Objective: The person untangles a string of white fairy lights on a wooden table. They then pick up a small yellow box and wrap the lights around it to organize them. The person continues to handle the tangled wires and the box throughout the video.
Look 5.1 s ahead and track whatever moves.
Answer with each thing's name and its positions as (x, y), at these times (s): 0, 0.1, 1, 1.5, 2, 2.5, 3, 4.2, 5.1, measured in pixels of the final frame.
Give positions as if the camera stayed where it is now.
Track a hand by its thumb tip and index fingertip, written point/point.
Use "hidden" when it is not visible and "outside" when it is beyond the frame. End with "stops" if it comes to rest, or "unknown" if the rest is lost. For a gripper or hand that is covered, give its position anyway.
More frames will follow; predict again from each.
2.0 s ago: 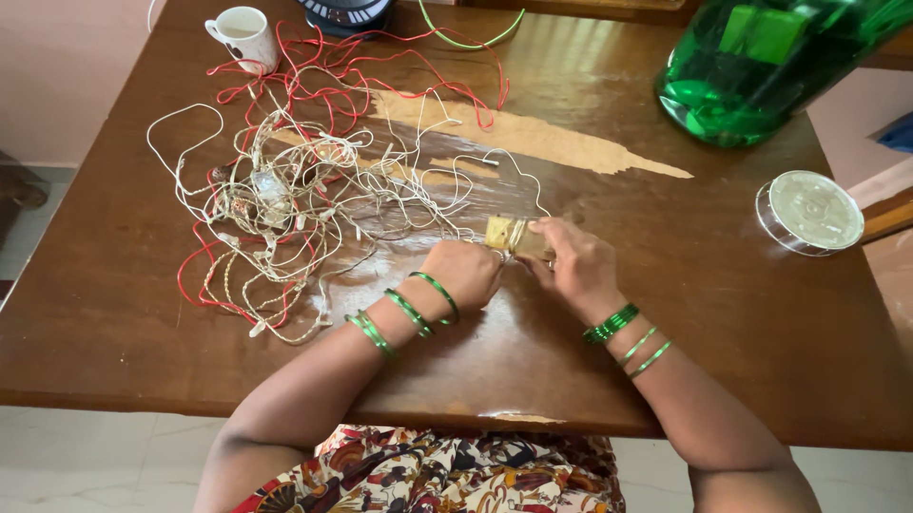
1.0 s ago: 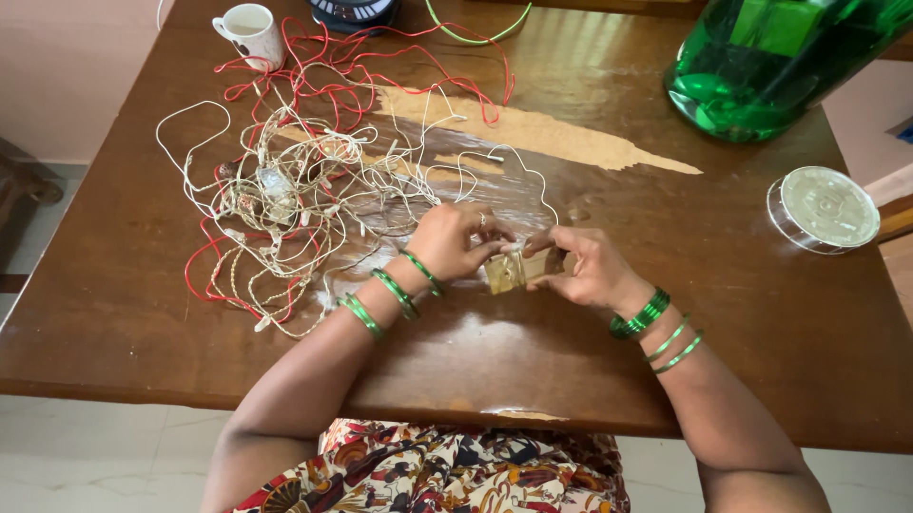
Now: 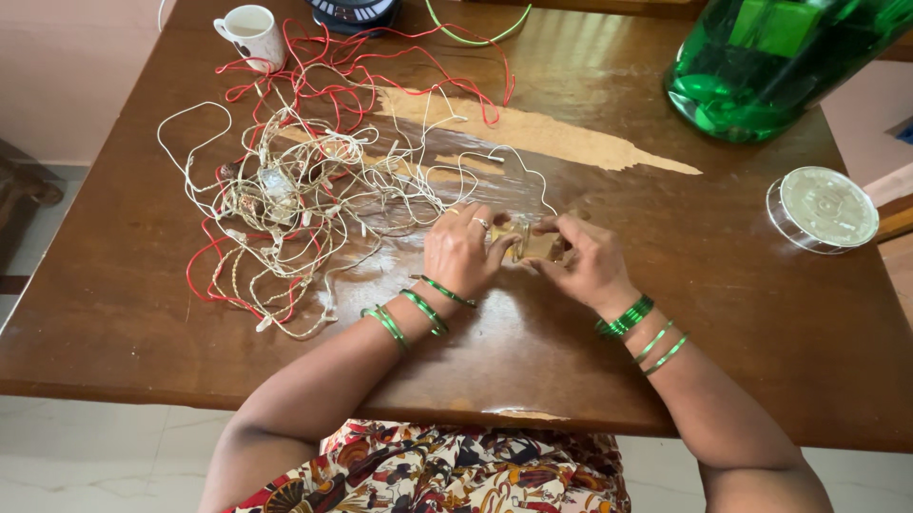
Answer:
left hand: (512, 237)/(504, 218) (513, 236)/(508, 219) (506, 228)/(507, 221) (496, 240)/(511, 225) (506, 253)/(510, 245) (528, 249)/(512, 238) (513, 245)/(508, 235) stops

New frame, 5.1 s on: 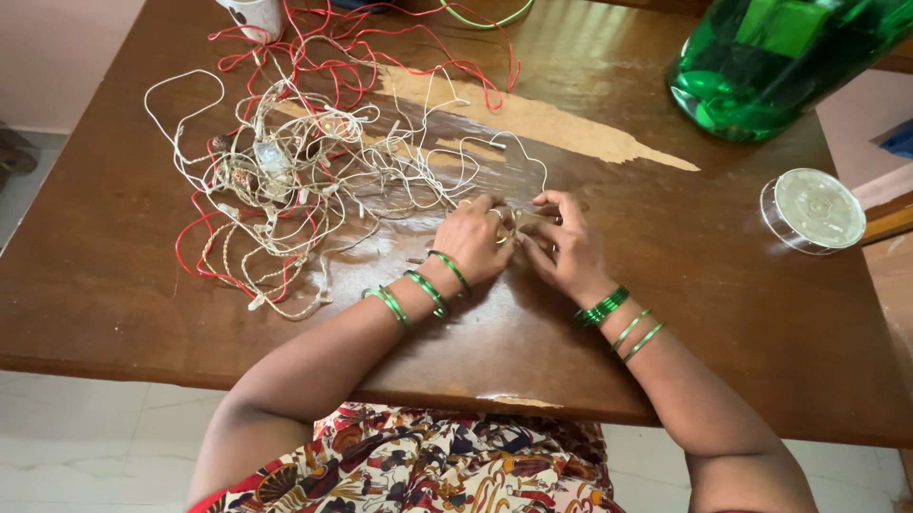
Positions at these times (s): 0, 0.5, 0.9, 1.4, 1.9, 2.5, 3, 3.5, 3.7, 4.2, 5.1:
small yellow box wrapped with wire: (522, 228) (527, 218) (522, 230) (525, 226) (525, 228) (532, 236) (533, 253) (527, 221) (552, 200) outside hidden
left hand: (512, 238)/(508, 220) (511, 232)/(524, 200) (518, 249)/(529, 211) (521, 246)/(525, 206) (513, 249)/(522, 205) (509, 256)/(522, 230) (499, 258)/(509, 244) (502, 234)/(514, 200) (508, 234)/(520, 194) (509, 252)/(507, 214) (506, 229)/(502, 197)
right hand: (523, 240)/(525, 227) (552, 216)/(548, 213) (548, 223)/(545, 221) (554, 222)/(559, 217) (546, 233)/(552, 227) (559, 225)/(564, 222) (563, 219)/(568, 216) (536, 230)/(543, 198) (568, 216)/(570, 177) outside (747, 44)/(789, 17)

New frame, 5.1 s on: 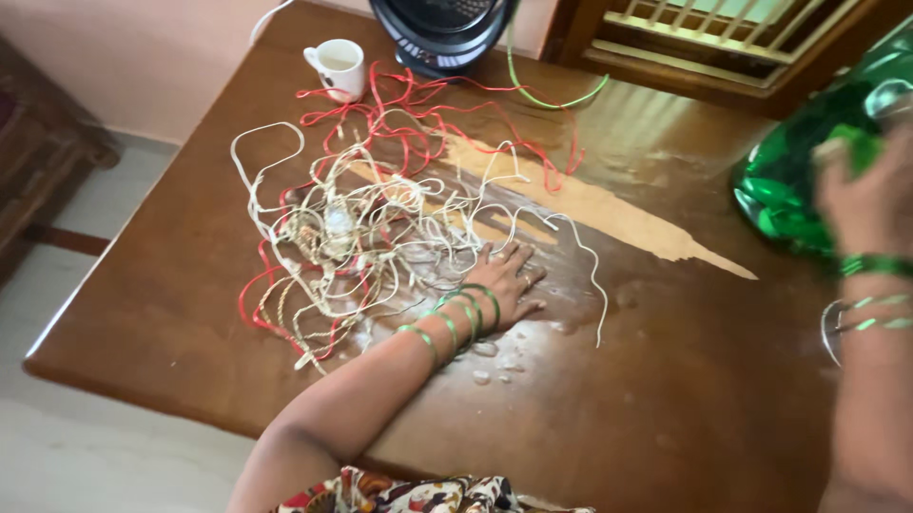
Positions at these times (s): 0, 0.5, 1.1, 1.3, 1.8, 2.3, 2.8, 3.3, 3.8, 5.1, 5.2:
tangle of white fairy lights: (371, 235) (371, 235) (404, 230) (455, 256) (477, 254) (473, 263) (485, 269) (449, 262) (443, 257) (455, 273) (455, 273)
twine light string with clear battery box: (338, 231) (338, 231) (395, 245) (413, 249) (453, 259) (455, 274) (440, 272) (411, 267) (415, 271) (410, 292) (409, 294)
left hand: (542, 308)/(542, 272) (519, 292)/(529, 267) (380, 197)/(375, 181) (496, 282)/(514, 259) (535, 344)/(543, 305) (432, 238)/(403, 236) (345, 171)/(363, 168) (282, 154)/(238, 137) (374, 250)/(398, 236) (433, 291)/(458, 266) (434, 265)/(453, 252)
right hand: (818, 164)/(867, 145) (543, 320)/(545, 276) (548, 317)/(549, 280) stops

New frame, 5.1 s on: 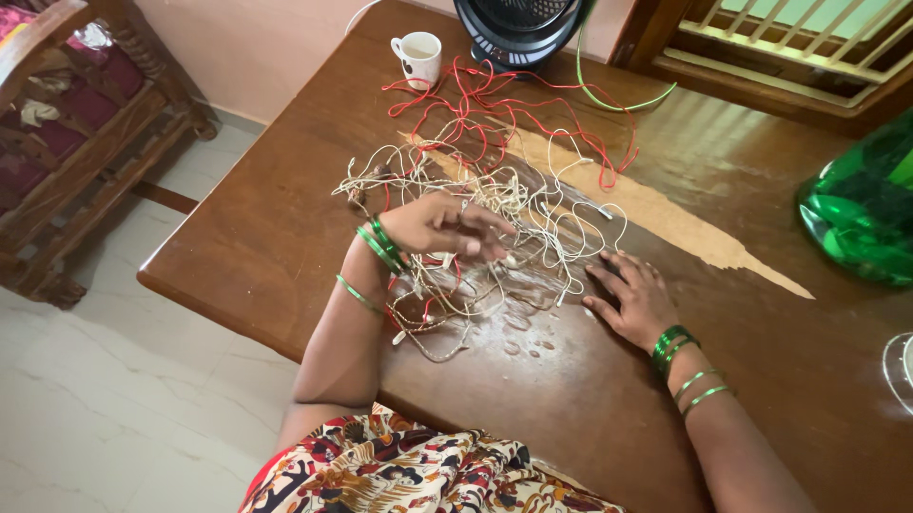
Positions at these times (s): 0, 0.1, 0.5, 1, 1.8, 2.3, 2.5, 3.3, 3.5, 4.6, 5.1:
tangle of white fairy lights: (492, 228) (492, 228) (478, 230) (478, 232) (452, 255) (496, 241) (479, 219) (507, 284) (515, 286) (512, 249) (482, 186)
twine light string with clear battery box: (450, 245) (449, 246) (443, 241) (433, 139) (888, 113) outside (844, 207) (630, 365) (630, 368) (654, 347) (664, 334)
left hand: (471, 241)/(496, 224) (475, 222)/(493, 214) (410, 225)/(416, 217) (408, 124)/(408, 122) (607, 240)/(615, 205) (439, 163)/(456, 146) (403, 144)/(379, 134) (589, 181)/(613, 172) (597, 182)/(617, 173) (432, 89)/(429, 91) (329, 94)/(321, 98)
right hand: (586, 301)/(591, 268) (586, 301)/(590, 267) (584, 300)/(590, 265) (595, 296)/(601, 264) outside unknown

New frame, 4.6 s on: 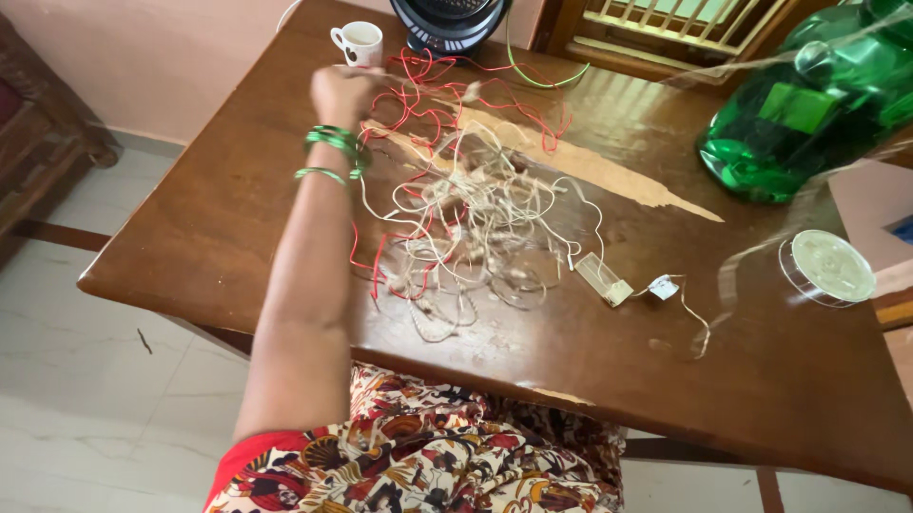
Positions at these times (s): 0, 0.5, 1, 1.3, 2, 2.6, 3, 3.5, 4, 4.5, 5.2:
tangle of white fairy lights: (471, 214) (433, 163) (459, 216) (439, 210) (494, 193) (478, 170) (542, 206) (523, 226) (524, 207) (479, 166) (502, 202)
left hand: (381, 69)/(378, 72) (274, 82)/(265, 86) (471, 202)/(473, 179) (494, 221)/(503, 217) (498, 206)/(502, 199) (417, 117)/(431, 111) (513, 145)/(503, 122) (546, 166)/(553, 156) (473, 161)/(495, 140) (290, 119)/(285, 124) (522, 187)/(533, 163)

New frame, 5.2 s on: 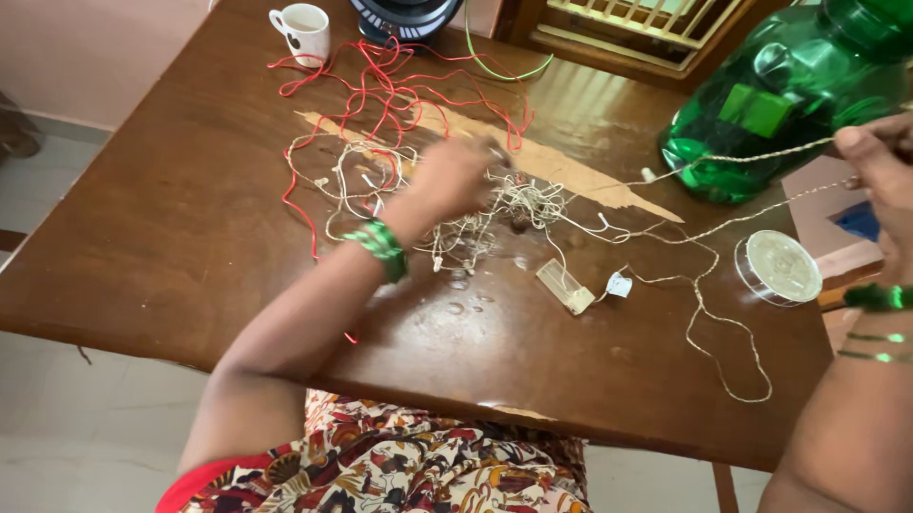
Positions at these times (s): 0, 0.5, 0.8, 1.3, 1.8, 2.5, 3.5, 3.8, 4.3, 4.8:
tangle of white fairy lights: (464, 207) (408, 198) (398, 196) (425, 191) (427, 198) (435, 205) (394, 163) (404, 165) stops
twine light string with clear battery box: (566, 286) (553, 282) (555, 279) (563, 276) (557, 280) (562, 281) (554, 290) (548, 291) (555, 276) (547, 284)
left hand: (484, 191)/(495, 165) (534, 210)/(523, 187) (494, 195)/(501, 175) (512, 214)/(530, 183) (519, 245)/(534, 230) (515, 231)/(525, 209) (354, 93)/(358, 103) (384, 103)/(391, 104) (531, 214)/(525, 180) (531, 202)/(530, 224)
right hand: (844, 142)/(850, 147) (888, 225)/(898, 229) (787, 212)/(807, 209) (542, 237)/(550, 233) (531, 247)/(527, 222) (550, 232)/(545, 227) (772, 198)/(758, 201) (751, 195)/(735, 198) (663, 199)/(643, 211) (704, 189)/(695, 190)

